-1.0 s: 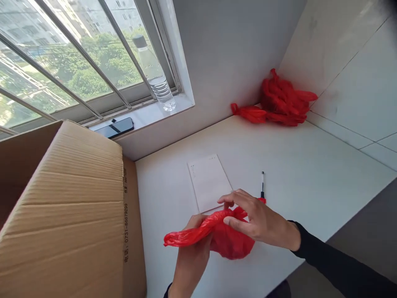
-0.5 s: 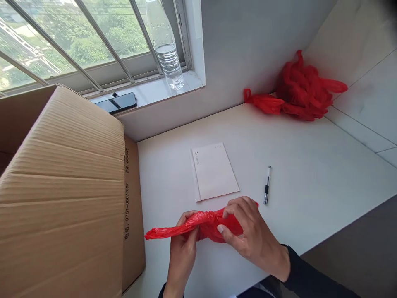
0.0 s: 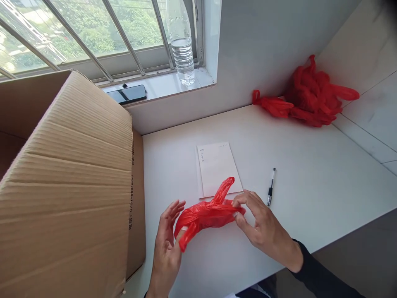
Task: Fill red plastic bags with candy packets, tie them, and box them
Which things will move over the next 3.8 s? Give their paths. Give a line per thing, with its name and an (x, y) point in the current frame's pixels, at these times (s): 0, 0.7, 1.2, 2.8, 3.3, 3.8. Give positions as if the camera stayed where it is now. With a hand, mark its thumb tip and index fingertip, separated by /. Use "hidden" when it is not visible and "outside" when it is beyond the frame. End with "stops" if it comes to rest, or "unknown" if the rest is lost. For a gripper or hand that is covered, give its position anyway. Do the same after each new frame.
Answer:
red plastic bag with candy: (208, 216) (212, 220) (212, 211) (199, 234) (199, 239) (197, 244)
left hand: (185, 223)/(181, 204) (197, 222)/(197, 212) (170, 230)/(172, 215) (183, 251)/(173, 264) (186, 251)/(174, 227) (181, 248)/(183, 239)
right hand: (240, 211)/(236, 210) (227, 209)/(225, 207) (248, 226)/(249, 221) (222, 226)/(216, 237) (230, 222)/(222, 230) (222, 219)/(215, 229)

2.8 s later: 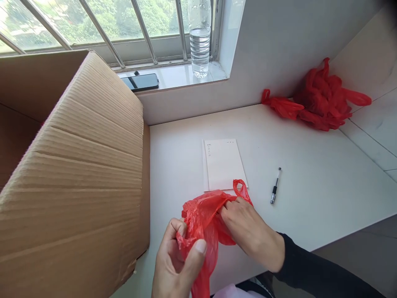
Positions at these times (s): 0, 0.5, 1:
red plastic bag with candy: (208, 222) (207, 227) (204, 231)
left hand: (198, 234)/(185, 247) (200, 234)/(184, 213) (194, 232)/(193, 225)

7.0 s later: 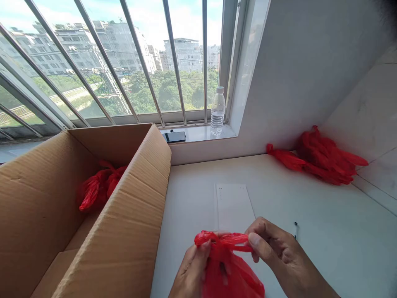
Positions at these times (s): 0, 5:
right hand: (249, 231)/(252, 254) (293, 189)/(291, 186)

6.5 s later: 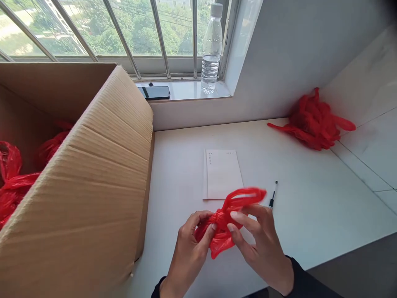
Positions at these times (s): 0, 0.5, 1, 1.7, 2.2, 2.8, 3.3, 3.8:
red plastic bag with candy: (220, 228) (217, 226) (215, 224) (224, 218) (215, 229) (218, 238) (212, 239) (213, 245)
left hand: (215, 223)/(217, 222) (198, 219)/(200, 225) (194, 215)/(196, 213) (198, 220)/(205, 213) (215, 236)/(200, 227) (203, 229)/(197, 236) (186, 225)/(186, 219) (189, 228)/(191, 228)
right hand: (238, 224)/(232, 216) (243, 214)/(238, 206) (246, 206)/(243, 207) (266, 216)/(278, 207) (230, 232)/(226, 236) (232, 222)/(224, 220) (235, 224)/(233, 233) (255, 248)/(236, 244)

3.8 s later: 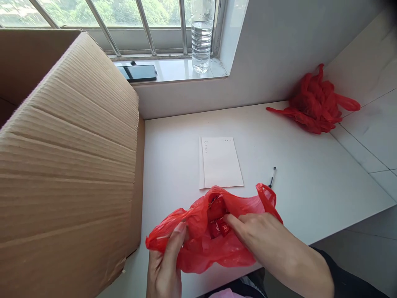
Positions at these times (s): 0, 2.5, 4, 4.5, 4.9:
red plastic bag with candy: (210, 235) (230, 243) (216, 242) (195, 249) (215, 252)
left hand: (181, 223)/(184, 221) (229, 264)/(222, 210) unknown
right hand: (253, 234)/(233, 231) (276, 252)/(251, 221) (250, 251)/(245, 247) (216, 276)/(195, 265) (230, 236)/(220, 234)

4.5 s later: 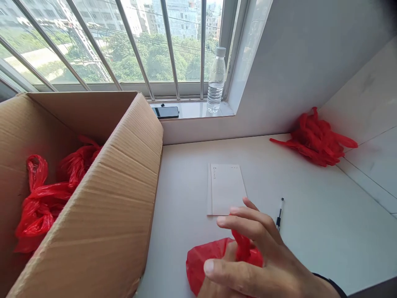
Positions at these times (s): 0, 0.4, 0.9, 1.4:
red plastic bag with candy: (214, 261) (229, 268) (228, 261) (227, 261)
right hand: (231, 287)/(215, 273) (242, 256)/(234, 252) (230, 229)/(214, 224) (221, 238)/(218, 245)

